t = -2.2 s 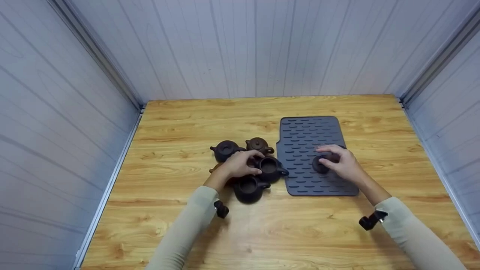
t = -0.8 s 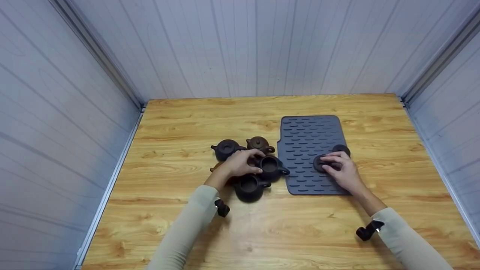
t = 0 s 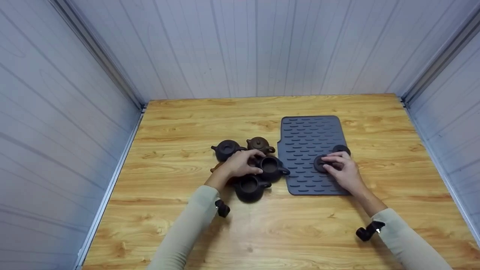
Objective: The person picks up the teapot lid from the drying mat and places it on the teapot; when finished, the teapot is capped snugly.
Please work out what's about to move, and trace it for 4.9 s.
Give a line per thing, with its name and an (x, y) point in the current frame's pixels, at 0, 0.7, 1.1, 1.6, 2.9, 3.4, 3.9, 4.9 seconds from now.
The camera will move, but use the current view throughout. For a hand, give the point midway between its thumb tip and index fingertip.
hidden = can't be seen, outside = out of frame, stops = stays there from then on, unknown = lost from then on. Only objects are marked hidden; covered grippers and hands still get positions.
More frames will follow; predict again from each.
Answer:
dark round teapot lid: (322, 164) (320, 163) (313, 163) (301, 162) (272, 159) (269, 161) stops
right hand: (320, 161) (317, 160) (311, 161) (298, 159) (269, 157) (266, 160) stops

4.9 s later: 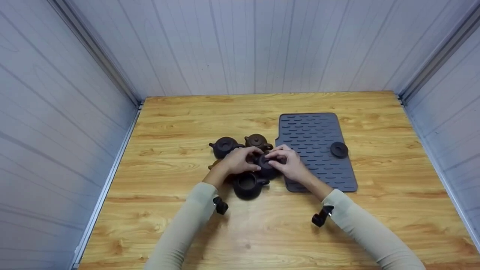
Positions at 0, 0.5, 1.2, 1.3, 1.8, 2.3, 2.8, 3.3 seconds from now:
left hand: (260, 159) (254, 158) (242, 158) (240, 160) (232, 172) (230, 176) (233, 182) (236, 183)
right hand: (264, 159) (264, 159) (264, 159) (265, 159) (264, 158) (266, 158) (269, 159) (283, 158)

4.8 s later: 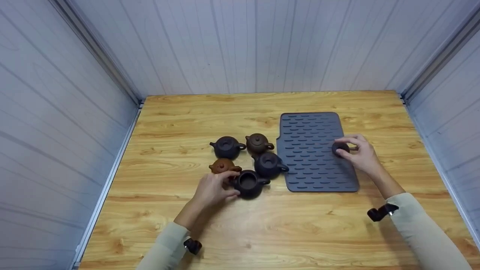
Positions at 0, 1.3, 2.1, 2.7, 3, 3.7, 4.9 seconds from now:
dark round teapot lid: (341, 149) (340, 149) (339, 150) (333, 152) (326, 153) (304, 156) (265, 165)
right hand: (334, 144) (339, 146) (339, 146) (332, 148) (324, 149) (300, 154) (263, 164)

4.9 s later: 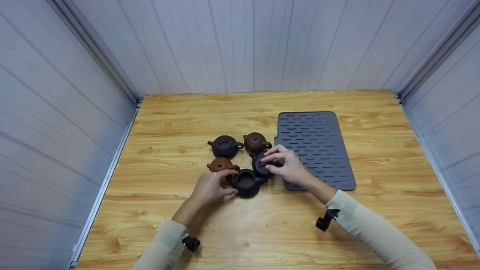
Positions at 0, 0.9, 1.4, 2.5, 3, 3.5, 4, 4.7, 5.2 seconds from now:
dark round teapot lid: (263, 164) (247, 174) (245, 178) stops
left hand: (235, 181) (235, 181) (237, 182) (237, 182) (236, 182) (235, 179) (228, 172) (211, 159) (198, 157)
right hand: (260, 163) (244, 172) (243, 175) (243, 177) (243, 177) (247, 177) (262, 172) (289, 158) (310, 153)

